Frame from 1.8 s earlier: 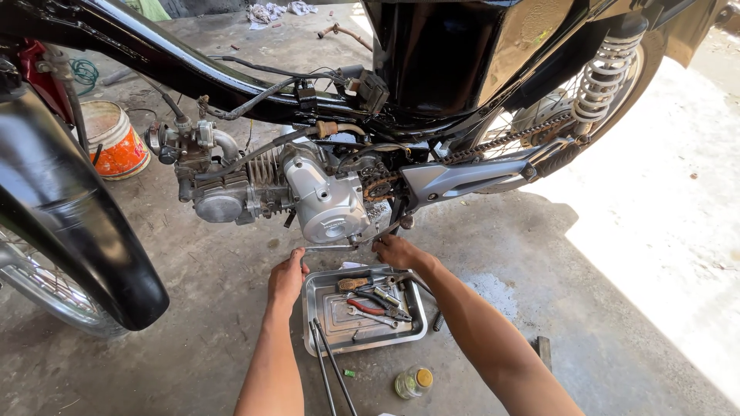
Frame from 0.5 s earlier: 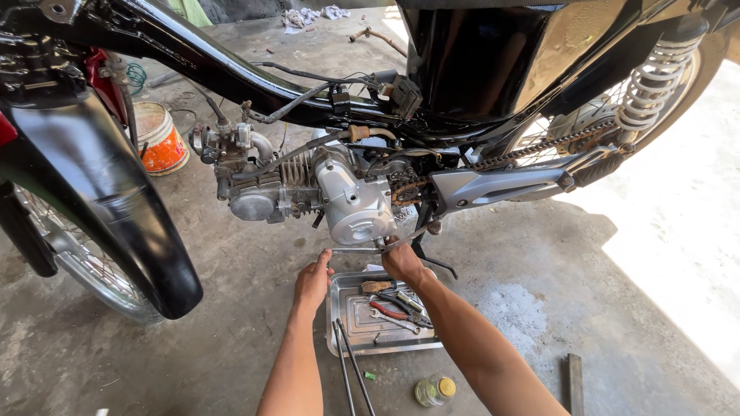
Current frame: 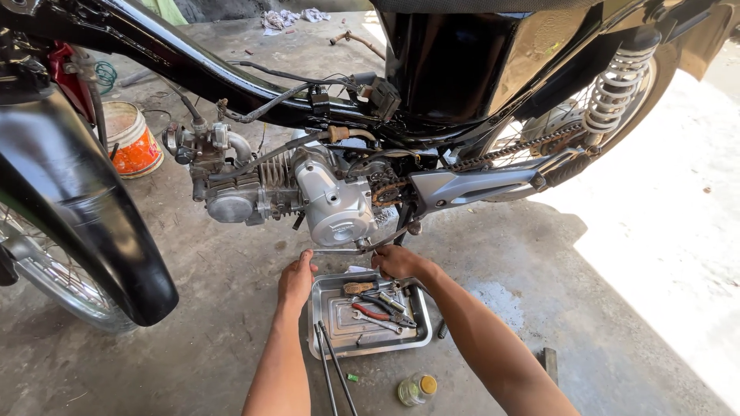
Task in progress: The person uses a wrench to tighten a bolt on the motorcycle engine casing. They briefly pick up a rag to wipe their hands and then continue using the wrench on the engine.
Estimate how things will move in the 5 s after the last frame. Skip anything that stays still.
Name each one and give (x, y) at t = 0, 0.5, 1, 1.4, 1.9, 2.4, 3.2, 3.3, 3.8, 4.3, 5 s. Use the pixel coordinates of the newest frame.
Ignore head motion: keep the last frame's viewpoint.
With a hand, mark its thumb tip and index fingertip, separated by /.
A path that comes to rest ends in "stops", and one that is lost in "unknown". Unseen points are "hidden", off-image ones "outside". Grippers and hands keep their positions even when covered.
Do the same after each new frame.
right hand: (374, 261)/(375, 272) (374, 257)/(374, 262) (366, 242)/(363, 240) (368, 245)/(362, 237) (367, 246)/(364, 235) (362, 258)/(372, 272) (362, 251)/(365, 250) (367, 246)/(366, 244) (360, 257)/(356, 255) (369, 261)/(372, 262) (369, 249)/(367, 246)

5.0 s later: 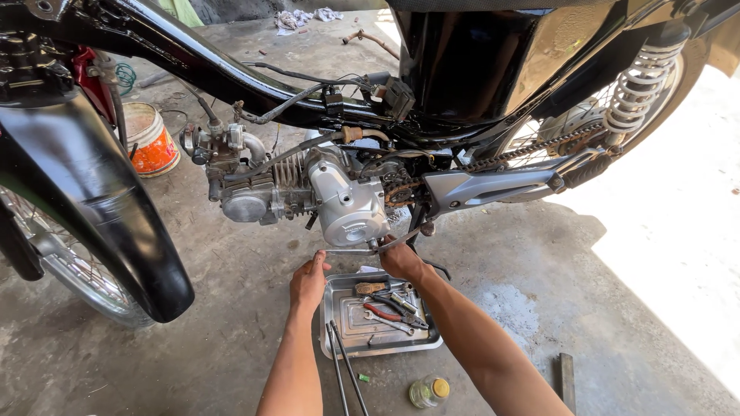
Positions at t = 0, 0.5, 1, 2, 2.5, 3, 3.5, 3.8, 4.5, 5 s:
small steel wrench: hidden hidden hidden hidden (379, 249) (391, 269) (390, 258) (386, 256) stops
right hand: (382, 250)/(380, 248) (374, 248)/(370, 245) (376, 247)/(368, 242) (368, 244)/(367, 240) (375, 258)/(377, 256) (381, 257)/(381, 273) (386, 255)/(393, 269) (374, 250)/(377, 253) (372, 244)/(363, 232) (374, 254)/(379, 257)

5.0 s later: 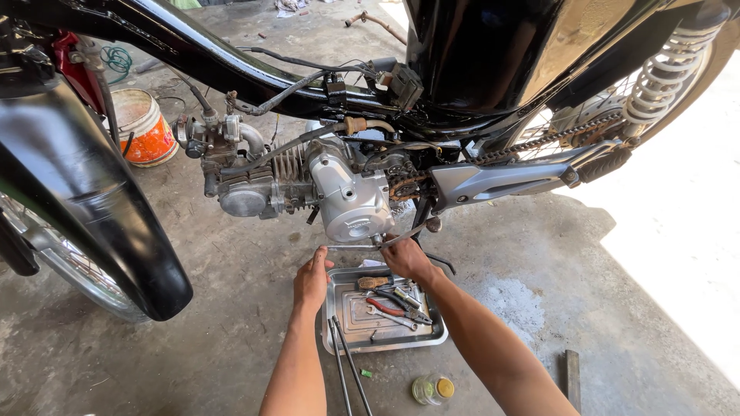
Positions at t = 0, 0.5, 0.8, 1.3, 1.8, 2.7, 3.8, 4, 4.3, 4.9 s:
small steel wrench: (385, 247) (401, 261) (389, 248) hidden hidden hidden (400, 264) (402, 263) (392, 252) (383, 245)
right hand: (378, 249)/(383, 252) (397, 259)/(394, 256) (386, 250)/(387, 249) (381, 239)/(376, 230) (379, 245)/(373, 239) (392, 255)/(390, 256) (389, 261)/(387, 264) (392, 260)/(391, 264) (379, 257)/(391, 269) (383, 247)/(382, 241)

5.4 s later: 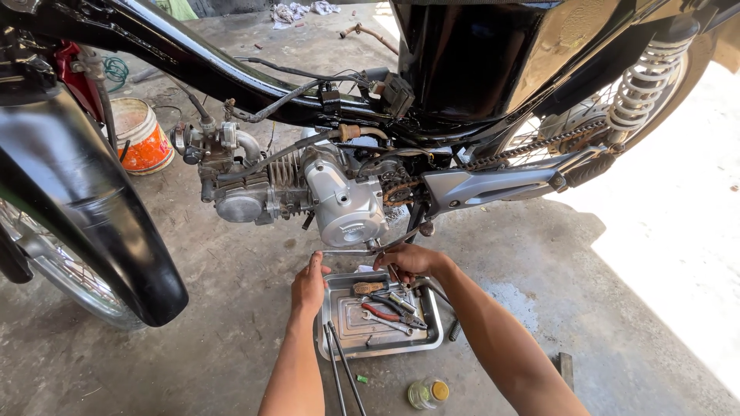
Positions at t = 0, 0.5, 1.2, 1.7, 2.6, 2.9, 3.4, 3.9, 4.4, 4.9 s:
small steel wrench: (393, 269) (382, 255) (387, 260) (392, 263) (380, 252) (376, 248) (394, 267) (385, 255) (388, 260) (391, 264)
right hand: (381, 263)/(379, 268) (376, 256)/(383, 262) (374, 255)/(378, 256) (387, 267)/(390, 269) (373, 247)/(377, 246) (368, 253)/(374, 252) (388, 267)/(388, 266) (376, 257)/(378, 257) (373, 250)/(375, 237) (372, 252)/(375, 249)

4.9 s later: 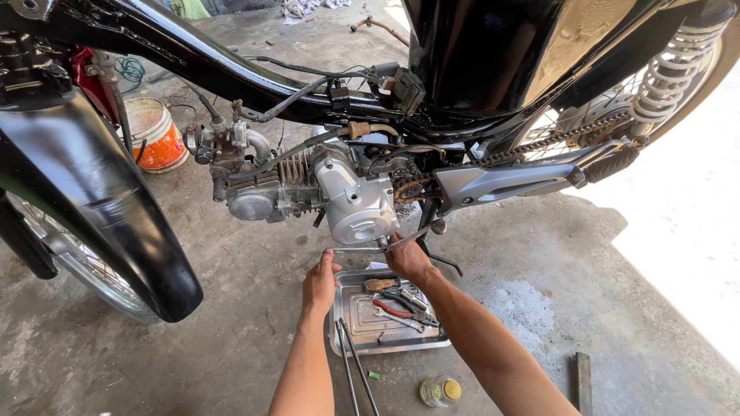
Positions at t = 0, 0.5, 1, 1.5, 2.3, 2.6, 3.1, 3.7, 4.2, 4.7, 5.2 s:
small steel wrench: (403, 261) (407, 267) (408, 267) (393, 253) (403, 266) (405, 265) hidden hidden hidden (409, 270) (393, 249)
right hand: (384, 249)/(387, 246) (392, 263)/(394, 262) (399, 262)/(397, 263) (389, 256)/(389, 256) (390, 264)/(392, 269) (397, 255)/(392, 258) (385, 248)/(388, 249) (386, 240)/(380, 232) (383, 244)/(385, 244) (396, 263)/(393, 270) (387, 248)/(388, 248)

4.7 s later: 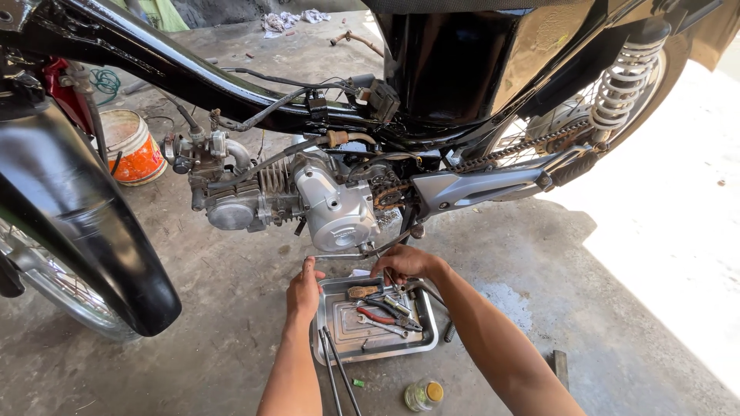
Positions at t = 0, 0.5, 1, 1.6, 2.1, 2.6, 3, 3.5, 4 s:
small steel wrench: (390, 276) (375, 256) hidden hidden (368, 252) (388, 270) (370, 251) stops
right hand: (377, 269)/(374, 276) (369, 255)/(370, 256) (365, 246)/(361, 233) (369, 250)/(365, 237) (361, 253)/(361, 255) (382, 265)/(382, 266) (367, 257)/(368, 254) (369, 245)/(363, 237) (364, 256)/(368, 258)

